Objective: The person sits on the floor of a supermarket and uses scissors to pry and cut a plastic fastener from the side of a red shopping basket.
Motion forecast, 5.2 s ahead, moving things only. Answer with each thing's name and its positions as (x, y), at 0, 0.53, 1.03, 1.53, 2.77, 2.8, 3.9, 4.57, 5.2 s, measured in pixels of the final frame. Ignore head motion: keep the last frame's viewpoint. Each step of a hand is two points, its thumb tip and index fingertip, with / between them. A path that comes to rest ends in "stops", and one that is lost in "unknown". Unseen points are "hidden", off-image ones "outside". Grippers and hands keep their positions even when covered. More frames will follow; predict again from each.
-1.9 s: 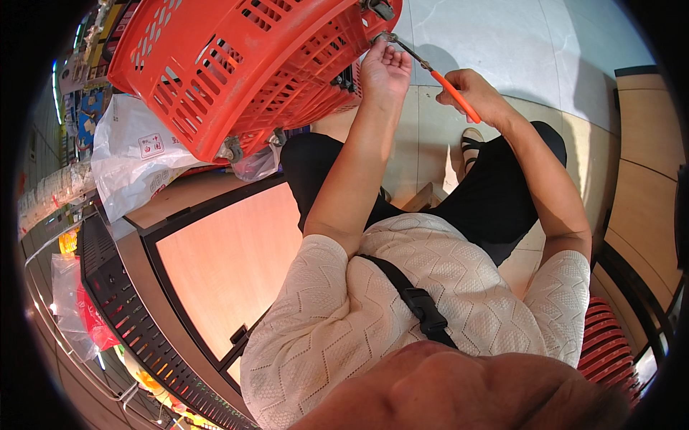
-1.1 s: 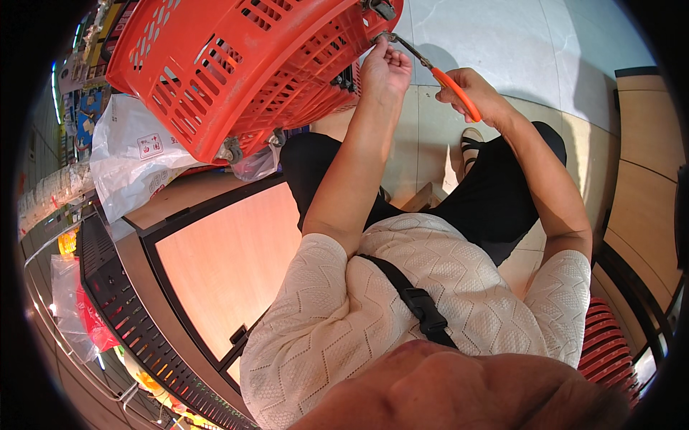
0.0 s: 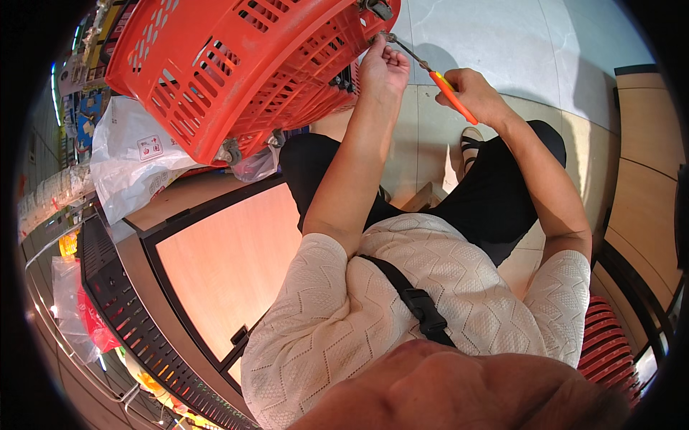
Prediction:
scissors with orange and yellow handles: (437, 77) (436, 77) (438, 74) (441, 73) (447, 37) (446, 35) (428, 34) (414, 40) (428, 33)
right hand: (440, 99)/(452, 100) (440, 99)/(453, 99) (446, 92)/(456, 88) (443, 86)/(458, 93) (484, 36)/(459, 21) (485, 33)/(459, 19) (463, 25)/(449, 16) (458, 35)/(450, 42) (469, 25)/(455, 22)

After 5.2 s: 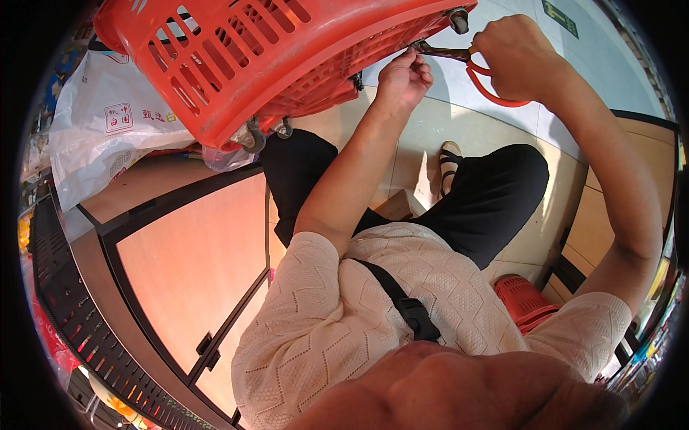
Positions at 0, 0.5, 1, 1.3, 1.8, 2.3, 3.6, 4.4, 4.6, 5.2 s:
scissors with orange and yellow handles: (469, 57) (484, 58) (469, 62) (480, 62) (474, 59) (468, 50) (478, 74) (465, 63) (455, 58) (466, 71)
left hand: (409, 46)/(413, 52) (405, 46)/(409, 52) (401, 45)/(406, 50) (404, 48)/(408, 53) (404, 47)/(411, 52) (406, 47)/(409, 52) (404, 59)/(400, 55) stops
right hand: (512, 63)/(498, 55) (521, 72)/(501, 48) (517, 71)/(493, 45) (511, 90)/(507, 51) (503, 87)/(503, 55) (494, 64)/(507, 62) (500, 100)/(494, 64) (494, 70)/(501, 69) (488, 70)/(494, 69) (492, 89)/(483, 55)

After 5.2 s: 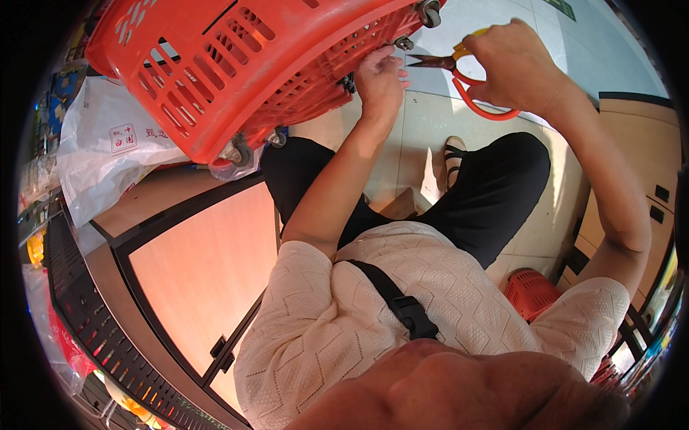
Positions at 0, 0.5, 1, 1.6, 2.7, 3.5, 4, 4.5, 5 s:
scissors with orange and yellow handles: (454, 64) (469, 82) (475, 66) (467, 67) (461, 82) (450, 92) (435, 93) stops
left hand: (393, 59)/(394, 50) (402, 55)/(398, 45) (403, 50)/(402, 44) (399, 71)/(397, 72) (402, 57)/(396, 55) (392, 43)/(399, 49) stops
right hand: (483, 81)/(470, 47) (490, 108)/(495, 95) (473, 83)/(471, 88) (463, 83)/(466, 90) (477, 89)/(465, 114) (476, 94)/(451, 126) (471, 95)/(435, 126) (472, 93)/(436, 121) (462, 96)/(427, 125)

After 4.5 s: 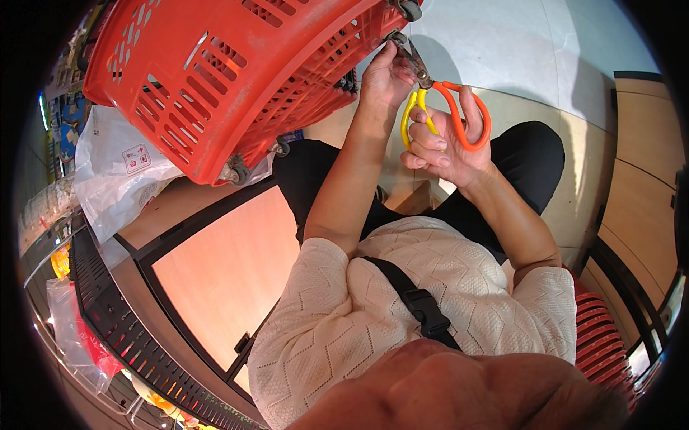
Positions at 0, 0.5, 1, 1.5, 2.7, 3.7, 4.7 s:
scissors with orange and yellow handles: (428, 86) (425, 90) (430, 87) (427, 88) (442, 81) (421, 88) (449, 81)
left hand: (387, 38)/(395, 40) (385, 40)/(391, 41) (389, 38)/(395, 42) (388, 39)/(392, 40) (390, 39)/(396, 41) (390, 36)/(393, 46) (394, 49)/(387, 41)
right hand: (470, 84)/(432, 119) (460, 88)/(424, 124) (470, 85)/(429, 120) (459, 85)/(421, 121) (446, 114)/(466, 104) (425, 121)/(443, 105) (454, 105)/(455, 105)

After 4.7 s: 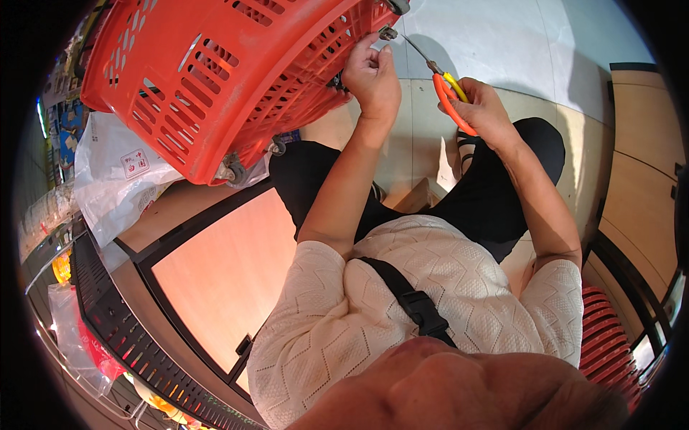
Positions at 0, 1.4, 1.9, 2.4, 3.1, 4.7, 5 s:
left hand: (385, 47)/(378, 38) (384, 40)/(380, 40) (370, 46)/(376, 49) (379, 44)/(375, 48) (382, 46)/(381, 49) (369, 45)/(373, 48) (370, 46)/(375, 49)
right hand: (447, 100)/(449, 100) (440, 107)/(443, 101) (448, 101)/(446, 102) (446, 100)/(445, 98) (446, 102)/(448, 99) (452, 93)/(451, 114) (448, 88)/(448, 114)

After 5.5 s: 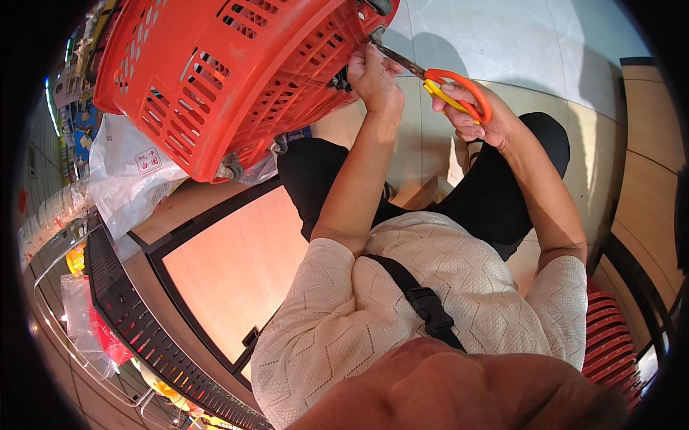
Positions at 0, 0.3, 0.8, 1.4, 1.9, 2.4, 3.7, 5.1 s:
left hand: (366, 45)/(375, 51) (372, 46)/(374, 50) (370, 46)/(374, 51) (372, 45)/(377, 48) (372, 39)/(385, 41) (375, 36)/(378, 36) stops
right hand: (444, 80)/(448, 108) (440, 78)/(441, 103) (437, 98)/(434, 103) (440, 102)/(439, 106) (440, 98)/(447, 110) (440, 105)/(445, 107) (436, 108)/(444, 103) (430, 106)/(441, 106)

